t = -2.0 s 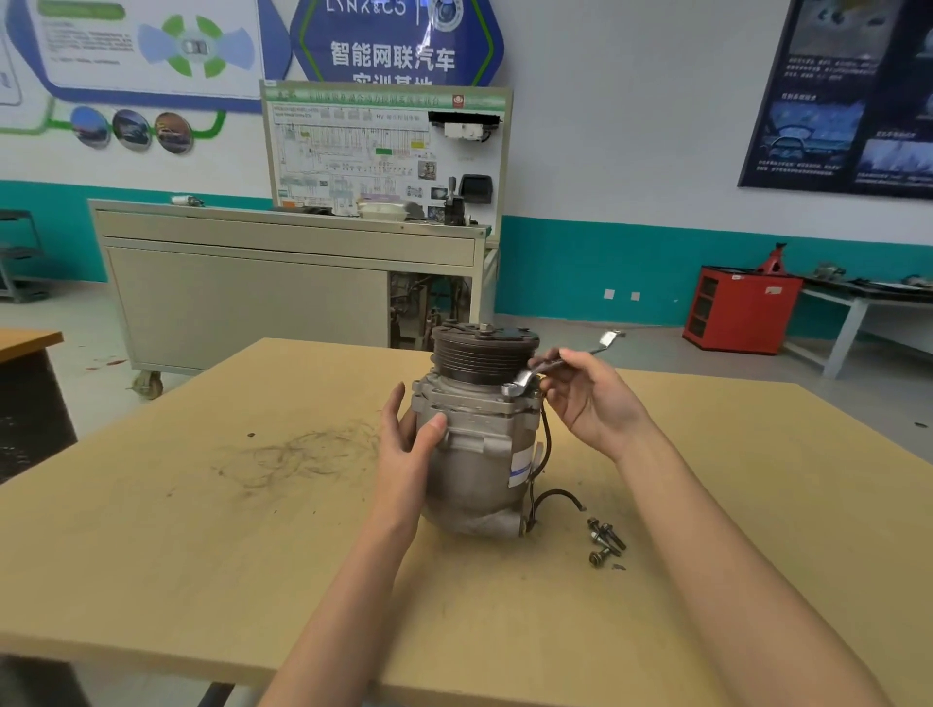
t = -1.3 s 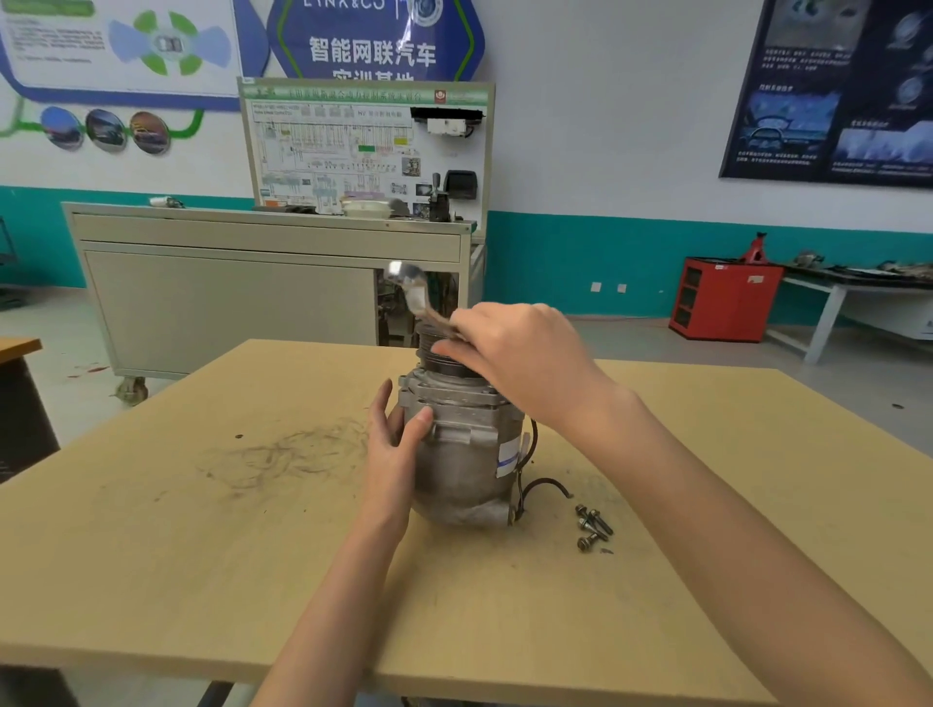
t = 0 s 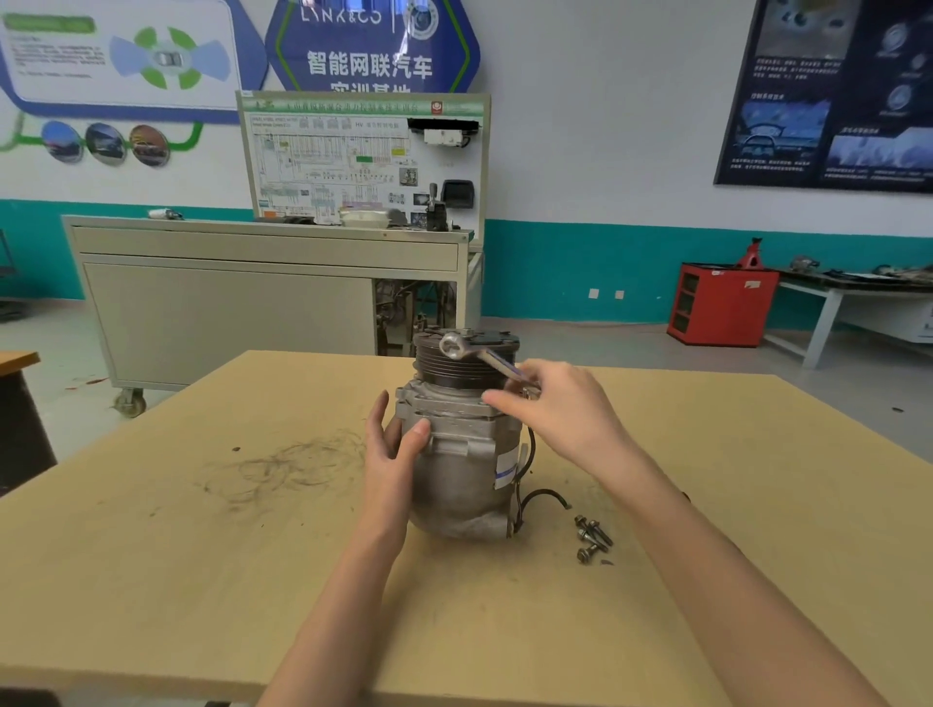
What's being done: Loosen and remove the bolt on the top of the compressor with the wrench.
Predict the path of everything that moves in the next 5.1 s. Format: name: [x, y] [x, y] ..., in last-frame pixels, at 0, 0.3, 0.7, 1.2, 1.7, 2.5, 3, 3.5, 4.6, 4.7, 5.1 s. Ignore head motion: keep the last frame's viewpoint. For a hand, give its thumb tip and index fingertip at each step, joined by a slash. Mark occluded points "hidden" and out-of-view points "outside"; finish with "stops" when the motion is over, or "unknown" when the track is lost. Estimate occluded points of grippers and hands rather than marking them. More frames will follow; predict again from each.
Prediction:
silver offset ring wrench: [499, 364] [498, 363] [527, 273] [600, 341] [611, 495] [601, 471] [689, 416] [626, 384] [513, 349] [486, 356] [390, 427]
dark metal bolt: hidden hidden hidden [553, 364] [611, 529] stops
left hand: [423, 421]/[392, 385] [423, 420]/[393, 386] [423, 419]/[391, 386] [425, 419]/[392, 385] [423, 414]/[378, 381] [462, 445]/[402, 343] [456, 460]/[392, 391] [459, 470]/[390, 396] [458, 470]/[389, 397] [458, 470]/[391, 397] [461, 463]/[409, 407]
right hand: [479, 388]/[501, 390] [481, 386]/[490, 388] [505, 276]/[494, 311] [554, 348]/[555, 358] [600, 499]/[622, 514] [585, 470]/[596, 486] [678, 398]/[670, 416] [616, 355]/[604, 353] [503, 347]/[495, 329] [479, 359]/[467, 341] [412, 414]/[396, 406]

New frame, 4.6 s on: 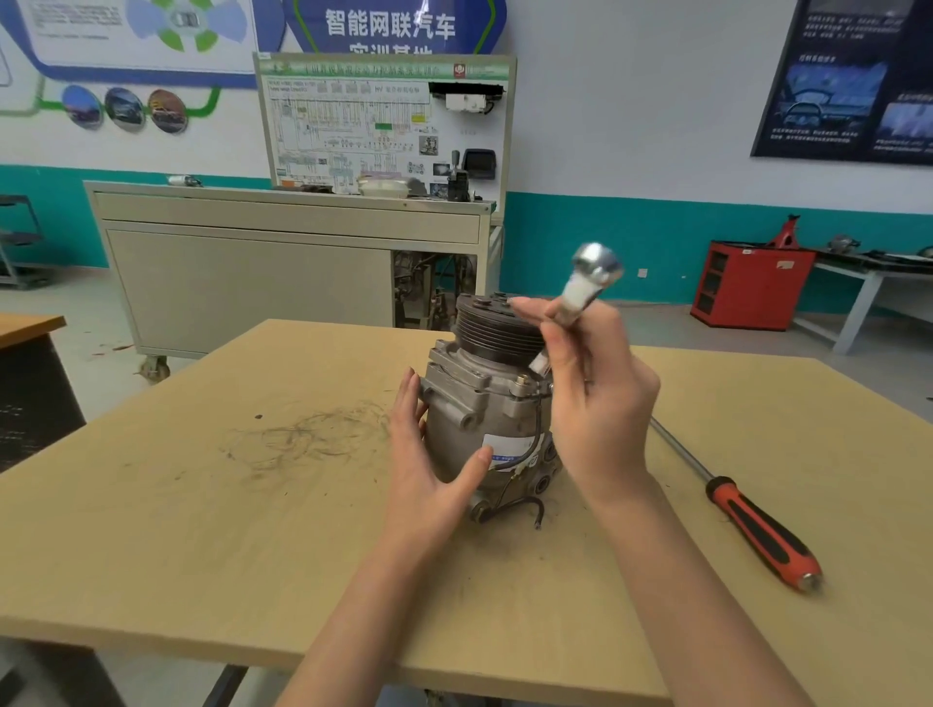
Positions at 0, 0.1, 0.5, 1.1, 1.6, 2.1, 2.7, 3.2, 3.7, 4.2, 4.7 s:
silver offset ring wrench: [563, 315] [531, 322] [421, 397] [459, 381] [630, 365] [501, 326] [422, 343] [416, 335] [641, 372] [603, 282] [427, 366]
left hand: [489, 446]/[418, 367] [488, 445]/[420, 367] [493, 438]/[438, 379] [491, 444]/[425, 375] [488, 446]/[422, 369] [488, 446]/[421, 369] [482, 438]/[426, 389] [489, 445]/[439, 423] [488, 444]/[423, 369] [486, 446]/[422, 372] [486, 444]/[419, 375]
right hand: [552, 313]/[543, 292] [525, 325]/[509, 306] [445, 385]/[429, 375] [464, 378]/[464, 362] [642, 357]/[614, 354] [497, 352]/[506, 349] [454, 335]/[444, 323] [448, 352]/[444, 353] [605, 363]/[584, 359] [569, 294]/[562, 307] [458, 369]/[453, 349]

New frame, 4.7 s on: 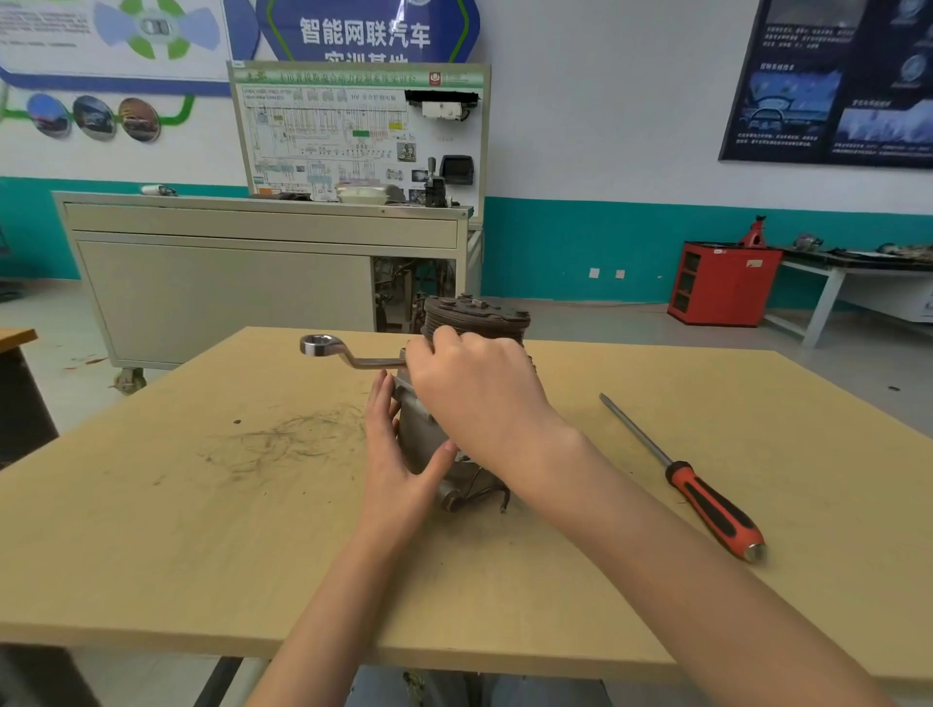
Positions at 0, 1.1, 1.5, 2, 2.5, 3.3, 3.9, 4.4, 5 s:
silver offset ring wrench: [394, 363] [476, 293] [388, 392] [570, 348] [497, 294] [566, 381] [564, 306] [422, 366] [588, 360]
right hand: [423, 365]/[418, 347] [461, 317]/[480, 320] [433, 377]/[432, 390] [554, 345]/[534, 346] [475, 312]/[494, 318] [507, 376]/[496, 360] [519, 316]/[508, 316] [461, 368]/[464, 371] [557, 350]/[533, 348]

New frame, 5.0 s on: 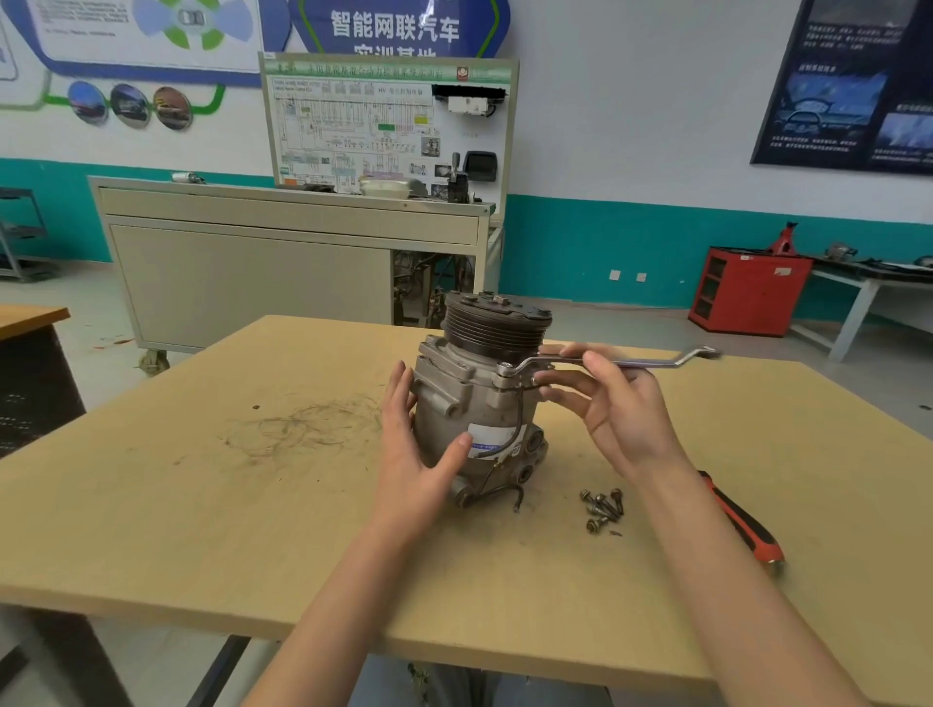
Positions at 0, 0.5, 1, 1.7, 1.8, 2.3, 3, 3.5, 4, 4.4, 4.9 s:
silver offset ring wrench: [609, 363] [587, 289] [440, 363] [602, 294] [545, 297] [579, 358] [533, 274] [442, 361] [542, 371] [587, 356] [479, 323]
right hand: [578, 351]/[554, 348] [546, 300]/[538, 316] [465, 373]/[475, 358] [560, 298]/[547, 316] [511, 313]/[523, 324] [531, 344]/[517, 349] [507, 285]/[512, 293] [446, 354]/[453, 354] [515, 361]/[503, 351] [590, 345]/[570, 344] [463, 328]/[484, 330]

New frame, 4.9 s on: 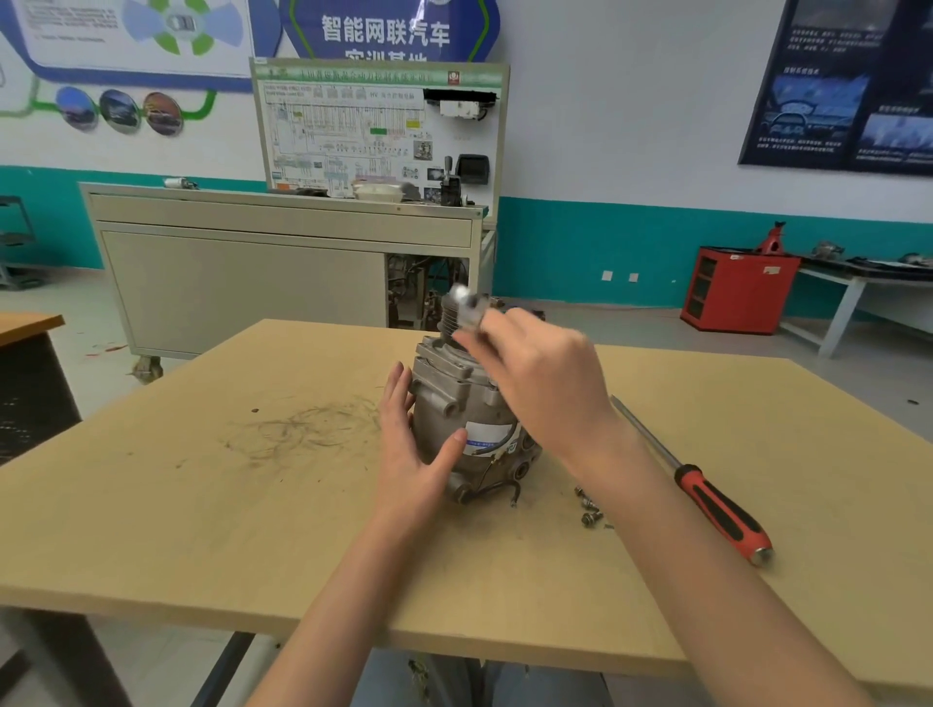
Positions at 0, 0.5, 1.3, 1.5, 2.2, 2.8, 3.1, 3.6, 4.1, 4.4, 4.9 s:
silver offset ring wrench: [475, 324] [571, 366] [503, 320] [456, 363] [602, 341] [505, 368] [589, 356] [545, 341] [593, 362] [620, 337] [517, 382]
right hand: [461, 329]/[480, 331] [524, 347]/[511, 351] [481, 326]/[500, 333] [467, 371]/[472, 355] [598, 329]/[570, 334] [488, 366]/[496, 357] [572, 349]/[545, 350] [505, 344]/[513, 342] [578, 350]/[553, 349] [573, 320]/[551, 327] [492, 369]/[491, 359]

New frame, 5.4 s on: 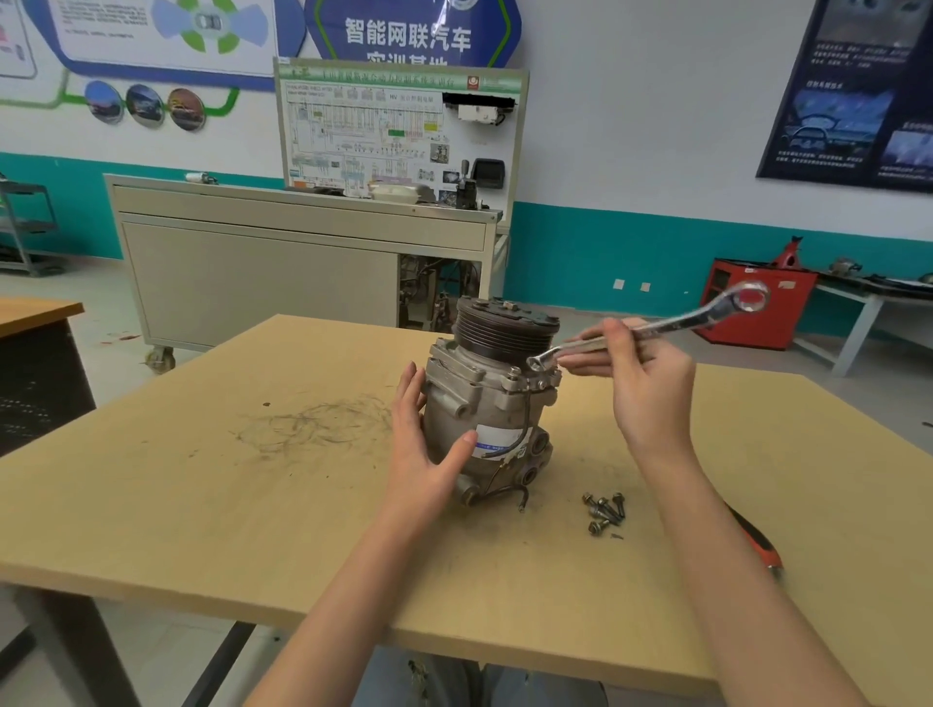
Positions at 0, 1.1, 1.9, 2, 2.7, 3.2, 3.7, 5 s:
silver offset ring wrench: [641, 331] [592, 361] [602, 377] [587, 368] [546, 339] [599, 369] [529, 319] [611, 334]
left hand: [475, 430]/[426, 366] [454, 401]/[416, 351] [436, 402]/[427, 389] [441, 402]/[430, 382] [397, 403]/[412, 403] [415, 402]/[414, 382] [441, 409]/[421, 381] [445, 404]/[422, 381]
right hand: [602, 317]/[575, 336] [575, 350]/[549, 350] [556, 354]/[531, 354] [565, 361]/[545, 352] [503, 335]/[514, 351] [566, 362]/[541, 352] [484, 323]/[496, 331] [568, 327]/[554, 328]

